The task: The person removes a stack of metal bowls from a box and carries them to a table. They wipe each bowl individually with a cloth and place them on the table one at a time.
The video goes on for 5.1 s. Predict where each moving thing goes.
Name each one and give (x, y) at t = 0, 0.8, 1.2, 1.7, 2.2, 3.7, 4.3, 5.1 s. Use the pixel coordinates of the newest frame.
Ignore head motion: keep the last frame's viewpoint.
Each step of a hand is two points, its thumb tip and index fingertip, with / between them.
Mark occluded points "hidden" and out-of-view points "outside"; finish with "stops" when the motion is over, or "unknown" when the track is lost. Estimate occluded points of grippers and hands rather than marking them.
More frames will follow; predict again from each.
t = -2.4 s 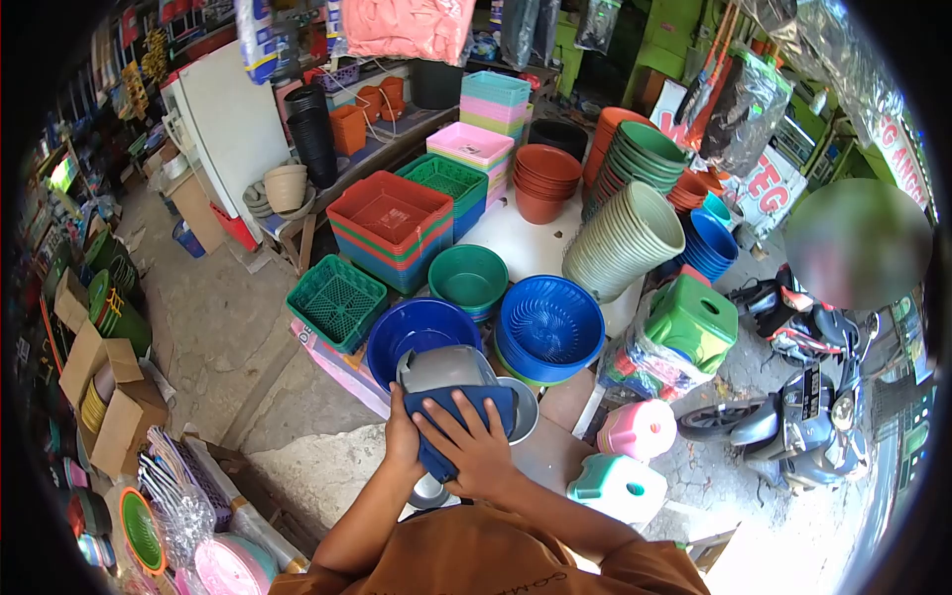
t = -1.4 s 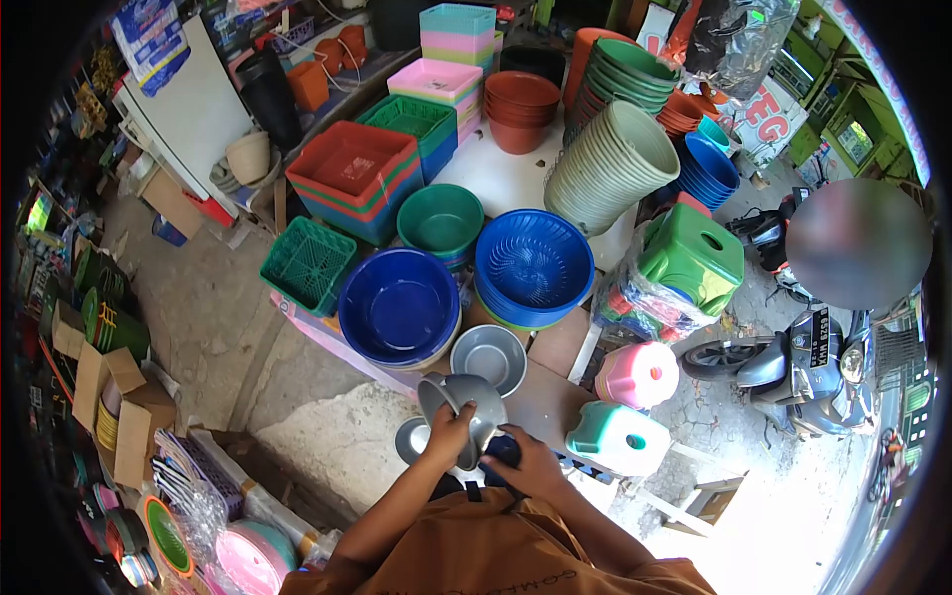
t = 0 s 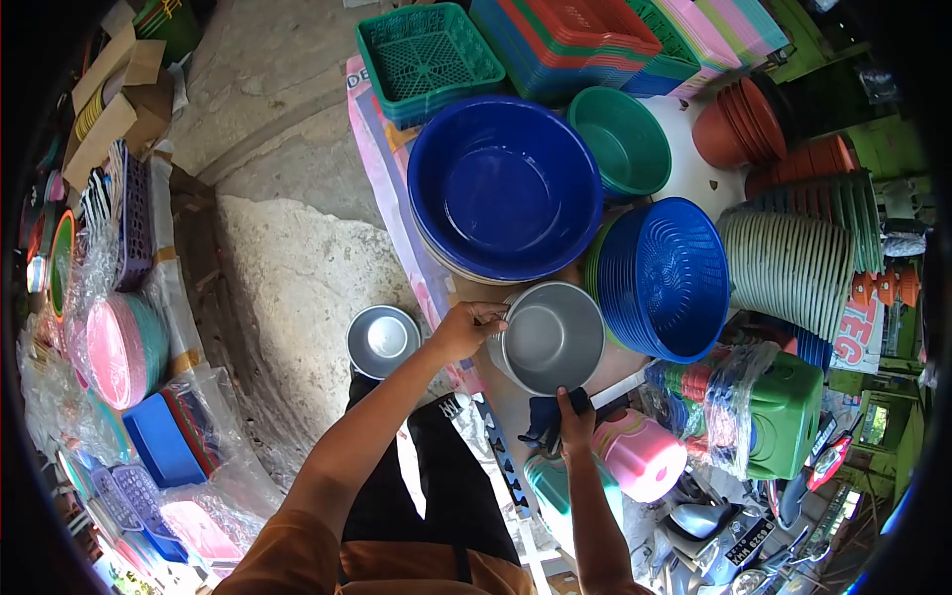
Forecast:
dark blue cloth: (553, 416) (463, 419) (417, 377) (408, 372) (407, 396) (626, 375) (646, 403) (735, 426)
silver-grey bowl: (384, 341) (384, 341) (384, 341) (384, 342) (378, 361) (583, 451) (635, 400) (613, 359)
left hand: (505, 327)/(505, 310) (378, 362)/(376, 357) (346, 354)/(339, 343) (351, 333)/(351, 320) (338, 327)/(336, 340) (384, 455)/(376, 455) (424, 416)/(426, 421) (350, 330)/(434, 334)
right hand: (561, 392)/(562, 389) (473, 415)/(476, 404) (421, 373)/(429, 366) (411, 366)/(415, 361) (416, 390)/(426, 381) (583, 428)/(607, 332) (770, 310)/(622, 258) (714, 465)/(723, 408)

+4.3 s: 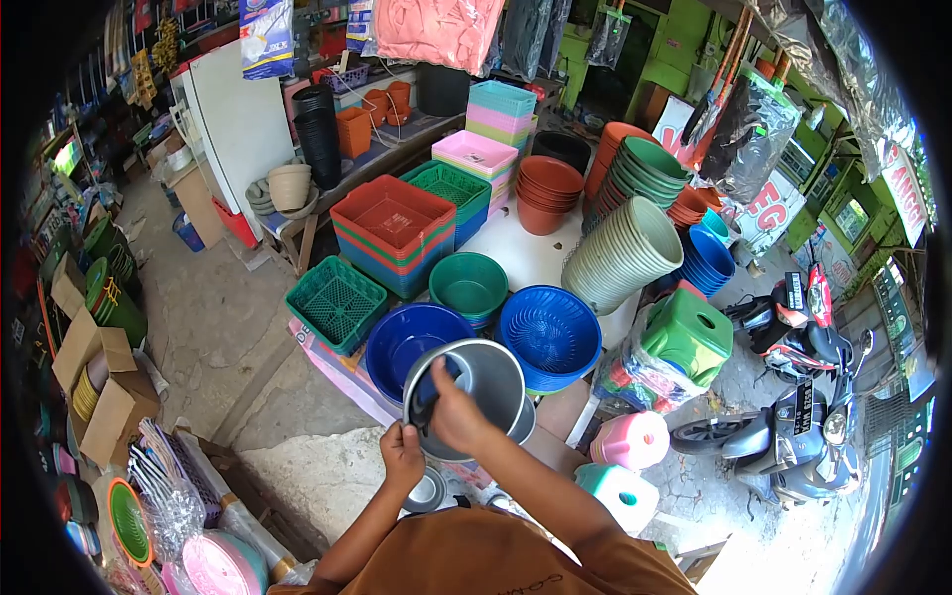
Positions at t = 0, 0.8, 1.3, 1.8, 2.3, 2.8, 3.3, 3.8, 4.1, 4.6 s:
dark blue cloth: (434, 390) (527, 381) (517, 395) (483, 424) (514, 383) (499, 434) (503, 389) (512, 452) (529, 471) (548, 447)
silver-grey bowl: (466, 397) (451, 392) (461, 408) (458, 397) (473, 419) (474, 388) (482, 426) (458, 412) (490, 432) (515, 407)
left hand: (407, 424)/(415, 436) (383, 417)/(406, 415) (455, 449)/(439, 428) (448, 418)/(453, 422) (436, 416)/(446, 418) (428, 391)/(452, 386) (476, 435)/(473, 425) (458, 418)/(454, 411) (506, 476)/(508, 461) (479, 432)/(471, 432)
right hand: (442, 360)/(414, 372) (518, 397)/(525, 379) (513, 418)/(534, 379) (481, 469)/(473, 418) (515, 408)/(512, 375) (465, 471)/(490, 426) (505, 411)/(501, 374) (516, 457)/(513, 435) (533, 446)/(537, 449) (549, 421)/(554, 424)

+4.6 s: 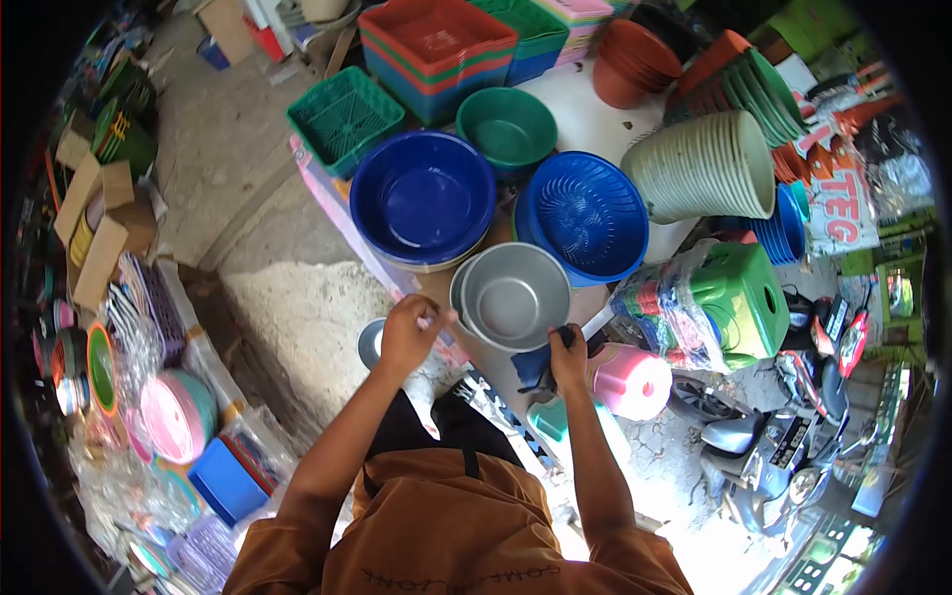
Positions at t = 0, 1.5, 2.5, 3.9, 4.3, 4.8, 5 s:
dark blue cloth: (537, 363) (512, 378) (408, 368) (403, 358) (388, 332) (423, 280) (382, 309)
silver-grey bowl: (379, 344) (379, 344) (375, 340) (393, 349) (401, 317) (395, 286) (401, 286)
left hand: (453, 320)/(443, 316) (414, 336)/(412, 332) (361, 352)/(354, 341) (333, 351)/(331, 321) (326, 303)/(333, 306) (312, 282)/(332, 288) (311, 284)/(333, 285)
right hand: (550, 331)/(555, 336) (511, 362)/(519, 360) (412, 359)/(419, 348) (388, 395)/(389, 348) (376, 381)/(366, 324) (396, 325)/(411, 272) (341, 323)/(362, 296)

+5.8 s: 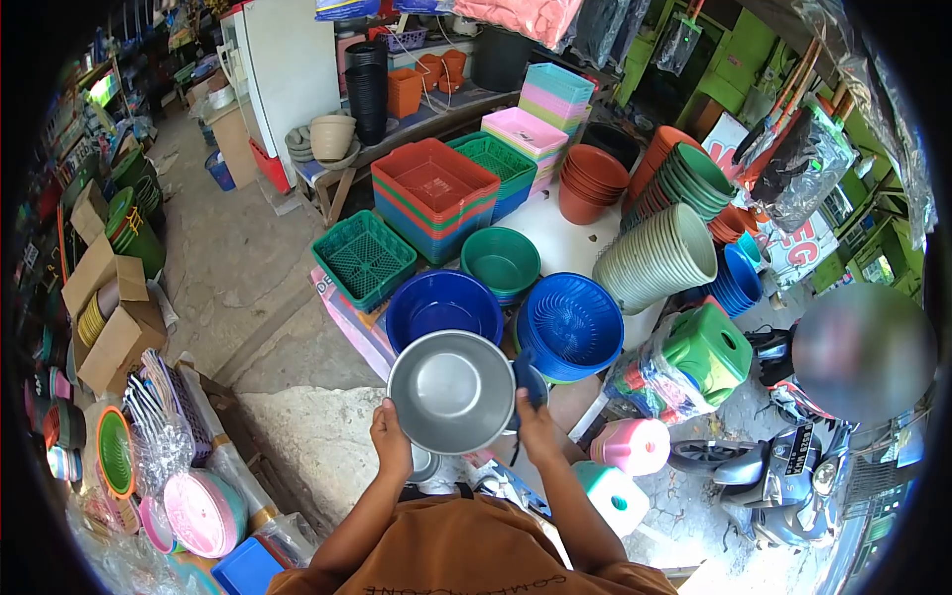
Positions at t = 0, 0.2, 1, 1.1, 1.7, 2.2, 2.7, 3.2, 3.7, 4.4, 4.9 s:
dark blue cloth: (528, 381) (528, 393) (483, 411) (479, 422) (529, 380) (526, 422) (510, 386) (523, 448) (536, 459) (548, 433) (543, 434)
silver-grey bowl: (452, 391) (460, 398) (466, 394) (466, 389) (474, 413) (489, 378) (487, 389) (476, 382) (498, 421) (519, 394) (513, 395)
left hand: (385, 404)/(409, 410) (400, 408)/(409, 415) (436, 414)/(448, 422) (418, 402)/(445, 413) (412, 392)/(441, 400) (427, 371)/(475, 365) (460, 405)/(467, 428) (483, 418)/(477, 412) (510, 472)/(514, 458) (485, 411)/(482, 400) (482, 407)/(478, 398)
right hand: (521, 392)/(522, 386) (510, 406)/(519, 388) (467, 458)/(463, 408) (463, 473)/(445, 422) (531, 388)/(521, 379) (491, 444)/(529, 406) (497, 419)/(502, 374) (546, 434)/(525, 435) (534, 441)/(545, 437) (548, 414)/(553, 409) (540, 416)/(548, 412)

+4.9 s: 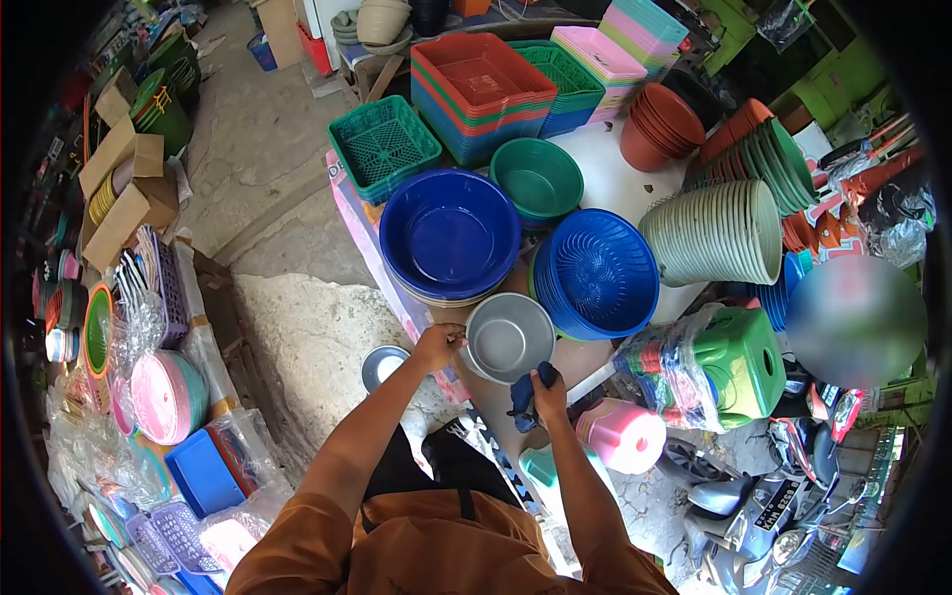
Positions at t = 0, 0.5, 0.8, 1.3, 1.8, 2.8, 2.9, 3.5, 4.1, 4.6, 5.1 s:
dark blue cloth: (530, 394) (528, 398) (489, 429) (409, 409) (411, 398) (418, 389) (395, 401) (475, 337) (499, 329) (430, 373) (485, 327)
silver-grey bowl: (387, 370) (387, 370) (387, 370) (387, 370) (390, 372) (404, 401) (426, 401) (465, 358) (469, 375) (475, 357) (470, 351)
left hand: (465, 343)/(464, 331) (455, 344)/(455, 332) (391, 384)/(390, 377) (347, 401)/(346, 397) (365, 375)/(361, 364) (373, 384)/(361, 396) (384, 381)/(371, 395) (398, 324)/(387, 353) (407, 328)/(396, 359) (408, 321)/(397, 353) (399, 337)/(390, 362)
right hand: (533, 372)/(543, 369) (535, 378)/(542, 378) (497, 423)/(504, 417) (417, 401)/(423, 391) (413, 395)/(421, 384) (415, 396)/(421, 396) (401, 395)/(404, 397) (428, 368)/(454, 315) (502, 366)/(495, 318) (402, 366)/(399, 356) (538, 324)/(509, 302)

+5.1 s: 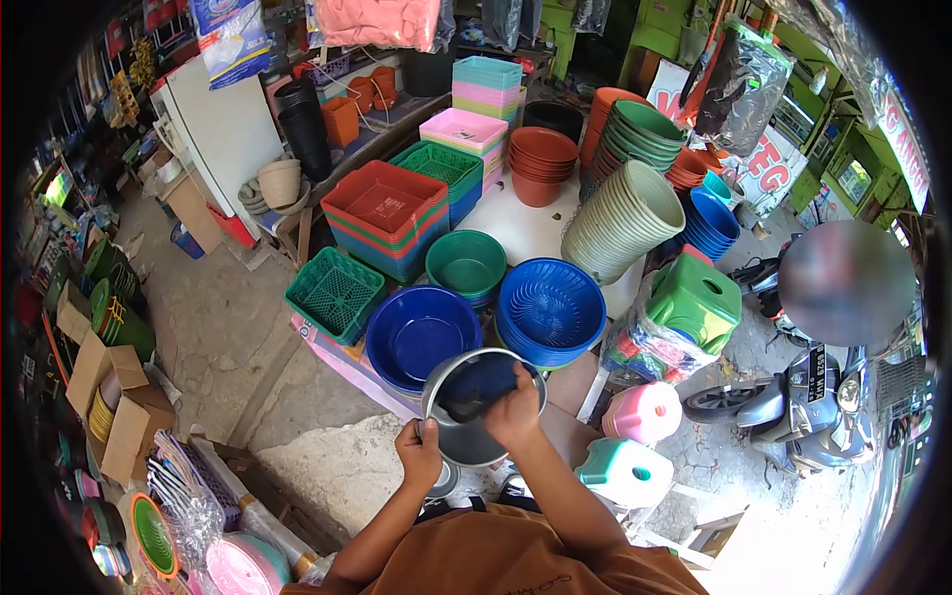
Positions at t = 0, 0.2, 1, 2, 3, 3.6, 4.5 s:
dark blue cloth: (479, 385) (525, 398) (519, 384) (533, 362) (537, 394) (583, 464) (584, 479)
silver-grey bowl: (479, 406) (461, 397) (471, 408) (473, 397) (486, 401) (541, 430) (561, 433)
left hand: (429, 420)/(432, 440) (416, 417)/(425, 436) (480, 465)/(469, 449) (396, 393)/(429, 385) (465, 394)/(469, 394) (550, 474)/(543, 462) (535, 453)/(528, 441)
right hand: (511, 366)/(486, 363) (545, 385)/(523, 379) (519, 402)/(535, 373) (536, 378)/(523, 372) (542, 387)/(526, 399) (588, 438)/(585, 441) (585, 453)/(585, 451)

